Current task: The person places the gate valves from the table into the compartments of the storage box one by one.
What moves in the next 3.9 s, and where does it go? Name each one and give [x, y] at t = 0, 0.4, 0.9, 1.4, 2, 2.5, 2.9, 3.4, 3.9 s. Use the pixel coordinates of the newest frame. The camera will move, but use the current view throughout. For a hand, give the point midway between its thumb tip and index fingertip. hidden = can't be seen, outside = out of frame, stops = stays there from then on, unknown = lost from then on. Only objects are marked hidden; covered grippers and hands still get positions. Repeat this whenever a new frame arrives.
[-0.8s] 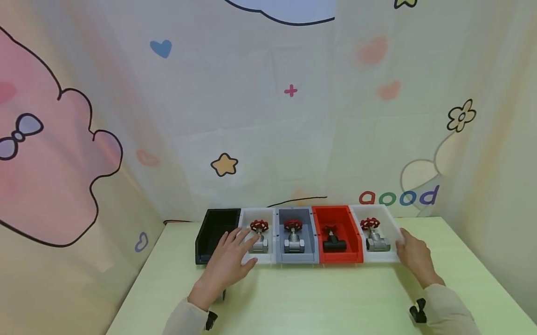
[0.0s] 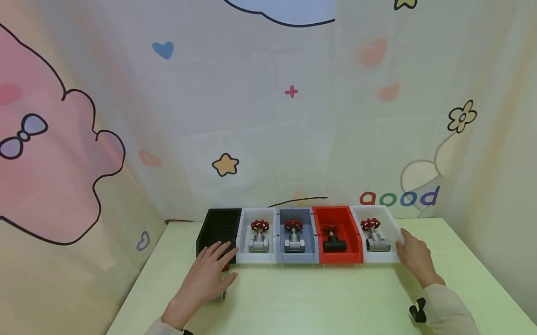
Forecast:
silver gate valve with red handwheel: [222, 288] [222, 288] [222, 288] [217, 283] [219, 283] [220, 281] [220, 281] [217, 280] [213, 272]
left hand: [243, 255] [233, 265] [230, 277] [230, 286] [230, 286] [229, 285] [228, 285] [227, 283] [223, 275]

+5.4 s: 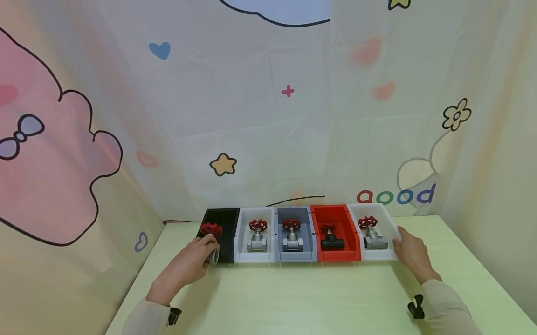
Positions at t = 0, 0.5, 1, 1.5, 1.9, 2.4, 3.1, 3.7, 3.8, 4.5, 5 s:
silver gate valve with red handwheel: [211, 244] [213, 236] [213, 231] [216, 229] [216, 229] [219, 230] [223, 232] stops
left hand: [221, 250] [222, 243] [223, 236] [225, 232] [226, 233] [229, 233] stops

